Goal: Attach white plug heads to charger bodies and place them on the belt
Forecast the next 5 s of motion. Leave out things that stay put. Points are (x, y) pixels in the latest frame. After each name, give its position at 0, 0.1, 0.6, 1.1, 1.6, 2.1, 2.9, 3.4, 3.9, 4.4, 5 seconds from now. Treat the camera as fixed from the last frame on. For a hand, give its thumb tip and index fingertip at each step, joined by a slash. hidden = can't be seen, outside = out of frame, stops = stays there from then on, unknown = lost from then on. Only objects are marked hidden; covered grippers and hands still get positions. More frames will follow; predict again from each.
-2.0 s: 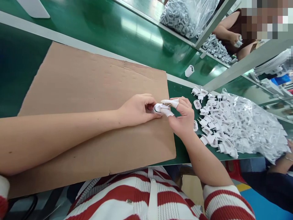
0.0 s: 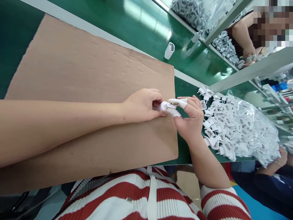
white charger body: (160, 108) (160, 107) (165, 108) (141, 14) (127, 1) (127, 1) (127, 1) (127, 1) hidden hidden hidden
white two-pin plug head: (165, 106) (165, 106) (171, 108) outside outside outside outside outside hidden hidden hidden
white charger body: (169, 51) (169, 51) (169, 51) (169, 51) (171, 31) (172, 105) (161, 106) (163, 107) (177, 110) (182, 106) (180, 110)
white two-pin plug head: hidden hidden hidden hidden (186, 106) (179, 106) (167, 105) (166, 106) (167, 105) (165, 103) (164, 104)
left hand: (168, 114)/(161, 110) (168, 114)/(161, 110) (170, 115)/(162, 110) (148, 34)/(126, 22) (161, 51)/(149, 42) (169, 112)/(166, 104) (171, 113)/(165, 110) (171, 114)/(165, 109) (168, 113)/(162, 109) (164, 112)/(162, 109) (162, 111)/(162, 101)
right hand: (173, 108)/(169, 104) (172, 107)/(169, 105) (171, 109)/(168, 105) (194, 105)/(193, 101) (184, 102)/(185, 99) (178, 114)/(181, 98) (174, 106)/(171, 102) (175, 110)/(171, 111) (171, 110)/(166, 105) (169, 105)/(166, 104) (168, 107)/(164, 102)

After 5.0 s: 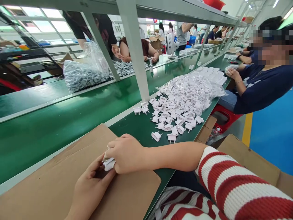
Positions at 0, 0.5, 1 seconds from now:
white charger body: (106, 167) (112, 163) hidden
white two-pin plug head: (109, 164) (114, 158) hidden
white two-pin plug head: (138, 111) (134, 118) (131, 127)
left hand: (117, 166)/(112, 158) (121, 160)/(118, 157) unknown
right hand: (114, 161)/(110, 161) (123, 126)/(126, 115) (136, 128)/(130, 126)

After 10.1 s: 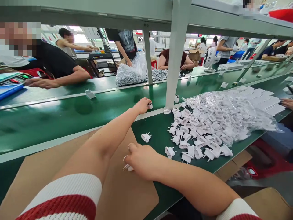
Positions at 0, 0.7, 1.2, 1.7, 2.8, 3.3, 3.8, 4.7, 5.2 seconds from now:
white two-pin plug head: (128, 166) (103, 160) (54, 180) (55, 190) (103, 170) hidden hidden (57, 124) (57, 124)
white charger body: (150, 105) (119, 164) (126, 163) (127, 165) (131, 161) (109, 135) (94, 117) stops
white two-pin plug head: (146, 137) (146, 137) (146, 137) (146, 137) (146, 137) (142, 137) (136, 142) (129, 142) (119, 156)
white charger body: (177, 98) (177, 98) (177, 98) (177, 98) (177, 98) (177, 98) (134, 110) (118, 157) (115, 160)
left hand: (150, 108)/(152, 104) (120, 170)/(122, 161) (119, 173)/(122, 166) stops
right hand: (137, 167)/(129, 166) (118, 156)/(123, 149) (115, 162)/(116, 153) (116, 165)/(107, 162) (124, 149)/(126, 135) (139, 144)/(141, 134) (137, 143)/(135, 136) (130, 142)/(131, 137) (129, 154)/(127, 157)

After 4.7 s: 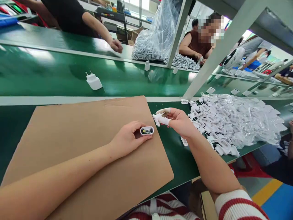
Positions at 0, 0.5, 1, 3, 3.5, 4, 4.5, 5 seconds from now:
white two-pin plug head: (157, 119) (140, 130) (141, 130) hidden hidden (98, 75) stops
white charger body: (147, 131) (133, 131) (132, 132) hidden hidden (156, 79) stops
white charger body: hidden hidden hidden hidden (190, 89) (190, 89) (190, 89) (157, 109)
right hand: (158, 120)/(156, 115) (152, 130)/(149, 133) (154, 132)/(152, 135) (166, 114)/(172, 110) (167, 115)/(165, 109) (169, 120)/(166, 114) (171, 112)/(167, 107) (166, 114)/(165, 107)

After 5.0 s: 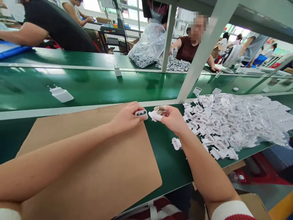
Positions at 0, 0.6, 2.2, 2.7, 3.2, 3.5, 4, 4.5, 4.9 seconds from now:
white two-pin plug head: (153, 116) (121, 135) (149, 137) hidden hidden hidden (85, 84) stops
white charger body: (141, 114) (126, 137) hidden hidden hidden hidden (90, 89) stops
white charger body: (197, 91) (197, 91) (197, 91) (197, 91) (197, 91) (197, 91) (197, 91) (146, 92) (137, 108)
white two-pin plug head: hidden hidden hidden hidden hidden (145, 115) (147, 121) (154, 121) (149, 124)
bunch of white plug heads: hidden hidden hidden (195, 109) (176, 116) (161, 129) (161, 135) stops
left hand: (146, 116)/(145, 113) (140, 139)/(137, 137) unknown
right hand: (153, 118)/(153, 111) (143, 132)/(135, 129) (141, 132)/(132, 125) (173, 115)/(180, 107) (170, 123)/(171, 116) (165, 128)/(160, 123) (152, 125)/(147, 120) (151, 128)/(154, 114) (146, 134)/(145, 118)

